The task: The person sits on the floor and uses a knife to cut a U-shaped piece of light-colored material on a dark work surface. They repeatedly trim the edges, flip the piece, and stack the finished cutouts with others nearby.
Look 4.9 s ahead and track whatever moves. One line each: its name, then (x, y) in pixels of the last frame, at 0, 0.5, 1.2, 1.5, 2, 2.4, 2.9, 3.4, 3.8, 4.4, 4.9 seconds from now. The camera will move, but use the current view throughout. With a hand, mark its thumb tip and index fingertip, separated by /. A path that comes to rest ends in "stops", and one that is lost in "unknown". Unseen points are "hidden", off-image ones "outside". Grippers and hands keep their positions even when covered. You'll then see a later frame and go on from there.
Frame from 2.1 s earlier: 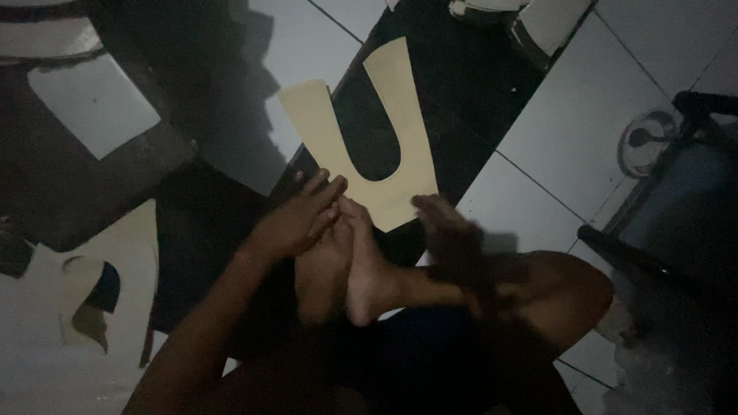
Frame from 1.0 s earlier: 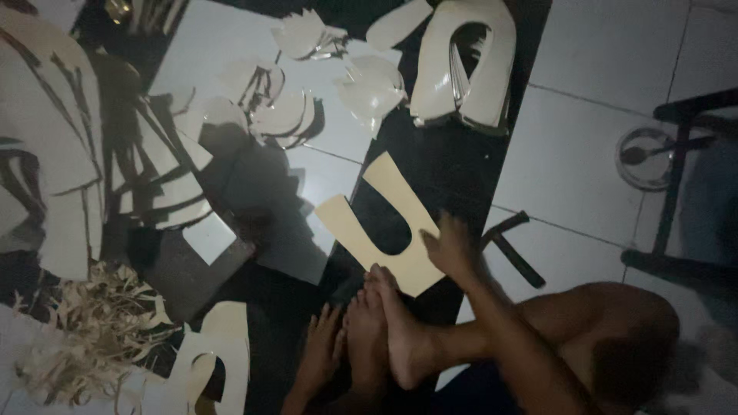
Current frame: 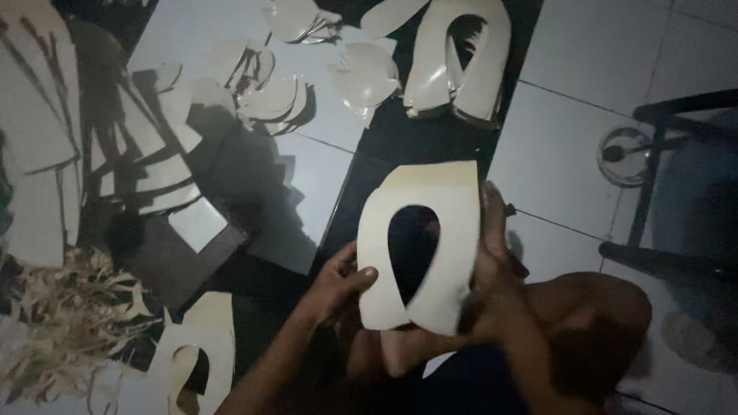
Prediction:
cream U-shaped shoe upper with squared toe: (424, 191) (416, 188) (472, 93) (472, 93) (472, 93) (472, 93) (472, 93) (472, 93) (472, 93) (472, 93) hidden
cream U-shaped shoe upper with rounded toe: (60, 69) (60, 69) (60, 69) (60, 69) (60, 69) (18, 50) (39, 74) outside (155, 131) (381, 125) (360, 144)
left hand: (376, 269)/(376, 238) (354, 270)/(346, 230) (309, 296)/(312, 282) (340, 308)/(338, 294) (144, 122)/(120, 111) (138, 94)/(82, 96) (125, 91)/(108, 107) outside (272, 191)/(263, 165) (415, 145)/(406, 143) (374, 189)/(379, 171)
right hand: (484, 213)/(468, 204) (478, 216)/(478, 192) (484, 112)/(514, 70) (359, 268)/(345, 275) (361, 224)/(388, 243) (362, 272)/(393, 222) (369, 261)/(395, 226) (391, 255)/(405, 231) (475, 262)/(474, 240) (481, 217)/(481, 212) (450, 178)/(447, 173)

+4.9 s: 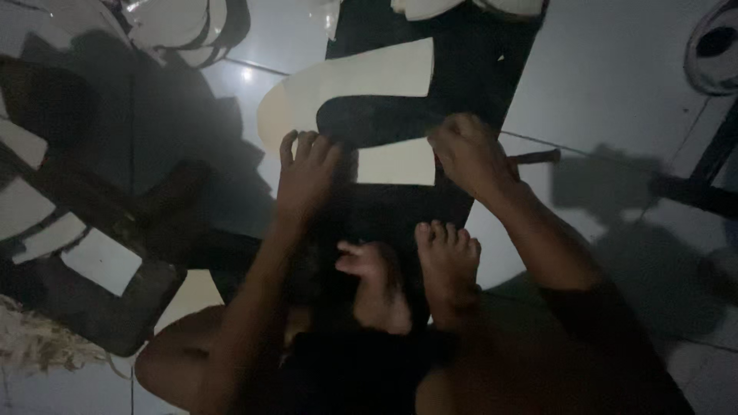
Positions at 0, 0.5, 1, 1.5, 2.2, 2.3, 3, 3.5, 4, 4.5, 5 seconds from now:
cream U-shaped shoe upper with rounded toe: (299, 115) (297, 136) (294, 140) (299, 145) (317, 145) (316, 146) (313, 154) stops
small dark hammer: (515, 164) (515, 164) (515, 164) (535, 152) (511, 145) (518, 140) (503, 147) (493, 151) (491, 146) (484, 156) (476, 159)
left hand: (336, 168)/(337, 142) (397, 162)/(406, 134) (404, 165)/(408, 155) (410, 156)/(416, 142) (431, 143)/(436, 127) (433, 140)/(436, 128) (418, 152)/(424, 138) (412, 155)/(419, 142) (405, 158)/(402, 151) (403, 161)/(403, 146) (400, 164)/(406, 149)
right hand: (432, 143)/(429, 133) (432, 150)/(419, 136) (435, 154)/(416, 148) (493, 154)/(501, 142) (474, 151)/(478, 136) (477, 149)/(485, 139) (466, 155)/(473, 149) (446, 155)/(442, 130) (446, 161)/(447, 139) (438, 166)/(429, 139) (431, 166)/(424, 140)

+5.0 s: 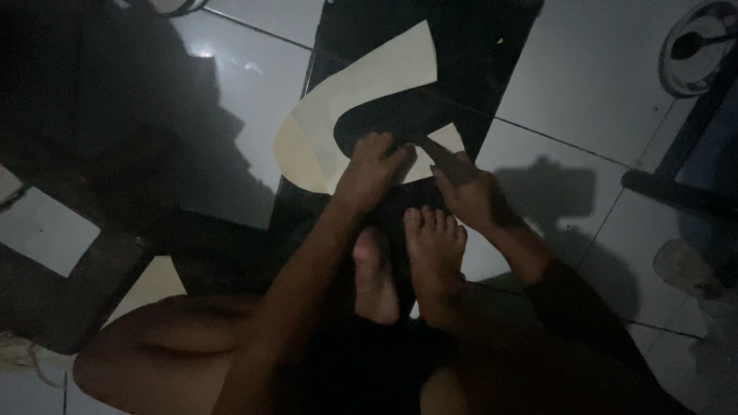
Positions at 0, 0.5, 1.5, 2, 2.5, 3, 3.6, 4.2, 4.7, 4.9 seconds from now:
cream U-shaped shoe upper with rounded toe: (319, 146) (326, 138) (346, 151) (344, 147) (347, 151) (349, 150) (361, 152) (359, 150) (348, 147) (345, 148)
small dark hammer: (451, 163) (451, 166) (472, 141) (463, 145) (460, 163) (459, 157) (476, 149) (474, 147) (464, 157) (463, 154)
left hand: (402, 163)/(410, 148) (401, 166)/(397, 154) (431, 148)/(426, 142) (418, 156)/(424, 142) (416, 160)/(413, 152) (408, 163)/(414, 153) (426, 153)/(427, 142) (420, 158)/(426, 150) (412, 159)/(418, 149) (410, 160)/(419, 151)
right hand: (436, 168)/(431, 140) (440, 175)/(429, 146) (464, 156)/(457, 130) (455, 159)/(447, 125) (447, 171)/(439, 138) (444, 174)/(436, 142) (463, 155)/(458, 130) (456, 161)/(450, 130) (452, 168)/(444, 136) (447, 166)/(440, 133)

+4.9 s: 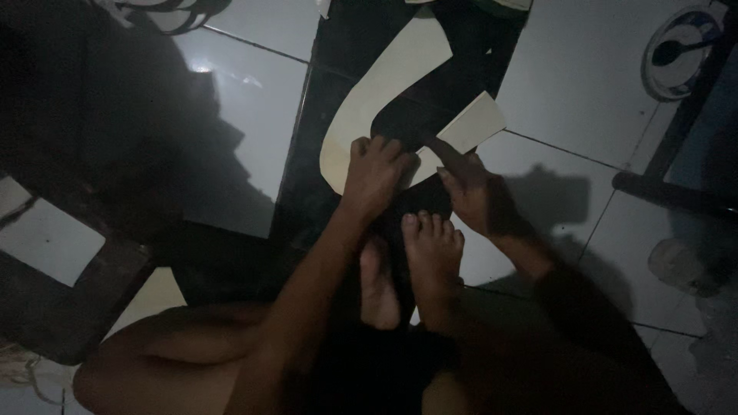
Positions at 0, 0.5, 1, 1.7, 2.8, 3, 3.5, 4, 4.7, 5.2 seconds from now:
cream U-shaped shoe upper with rounded toe: (341, 158) (340, 149) (340, 157) (430, 174) (428, 179) (426, 184) (415, 183) (419, 182) (411, 184) (408, 183)
small dark hammer: (457, 163) (454, 175) (441, 180) (464, 160) (461, 158) (452, 177) (455, 173) (460, 163) (449, 171) (447, 187)
left hand: (405, 170)/(414, 160) (407, 173)/(403, 160) (402, 182)/(410, 171) (422, 168)/(420, 153) (417, 169)/(422, 163) (418, 172)/(422, 165) (412, 167)/(413, 160) (411, 173)/(419, 168) (403, 167)/(412, 165) (402, 170)/(399, 162)
right hand: (441, 174)/(433, 143) (440, 185)/(432, 152) (432, 187)/(439, 168) (451, 170)/(447, 147) (448, 173)/(445, 152) (441, 176)/(445, 160) (444, 180)/(439, 156) (444, 178)/(442, 160) (437, 180)/(431, 156) (435, 192)/(431, 169)

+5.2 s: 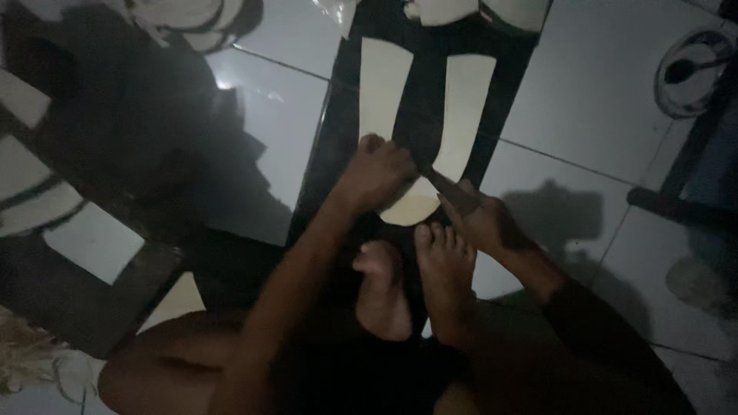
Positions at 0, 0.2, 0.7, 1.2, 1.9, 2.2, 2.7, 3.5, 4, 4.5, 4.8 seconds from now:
cream U-shaped shoe upper with rounded toe: (416, 190) (416, 187) (421, 181) (428, 174) (434, 172) (432, 172) (431, 174) (437, 156) (439, 150) (441, 144) (441, 139)
small dark hammer: (454, 194) (457, 185) (465, 180) (493, 174) (460, 169) (457, 174) (456, 173) (450, 183) (449, 178) (457, 181) (451, 176)
right hand: (442, 198)/(439, 176) (445, 192)/(442, 170) (455, 183)/(446, 166) (474, 182)/(479, 154) (449, 181)/(442, 151) (442, 183)/(435, 159) (445, 186)/(437, 161) (438, 190)/(442, 176) (436, 195)/(432, 176) (443, 189)/(436, 166) (441, 184)/(433, 154)

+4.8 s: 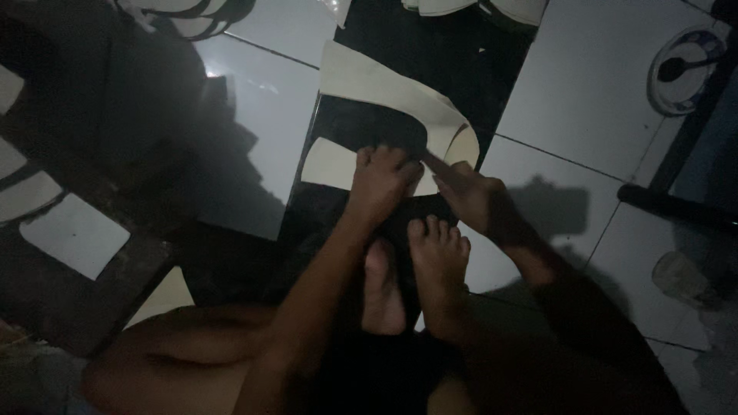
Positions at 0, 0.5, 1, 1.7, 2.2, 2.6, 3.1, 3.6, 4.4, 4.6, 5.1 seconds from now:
cream U-shaped shoe upper with rounded toe: (442, 138) (442, 136) (443, 137) (443, 141) (444, 144) (440, 143) (442, 142) (443, 143) (461, 117) stops
small dark hammer: (452, 176) (455, 180) (453, 175) (450, 177) (442, 194) (443, 189) (443, 192) (444, 193) (464, 174) (466, 174) (468, 163)
left hand: (410, 178)/(418, 169) (411, 178)/(416, 170) (403, 179)/(412, 172) (396, 178)/(406, 169) (399, 181)/(396, 171) (384, 178)/(391, 175) (388, 182)/(390, 175) (385, 184)/(386, 177) (423, 166)/(416, 158) (409, 172)/(411, 166) (406, 176)/(413, 168)
right hand: (441, 185)/(434, 154) (441, 185)/(435, 155) (439, 186)/(431, 161) (438, 191)/(431, 167) (433, 203)/(428, 177) (430, 194)/(425, 167) (425, 199)/(418, 176) (428, 198)/(419, 167) (450, 179)/(447, 156) stops

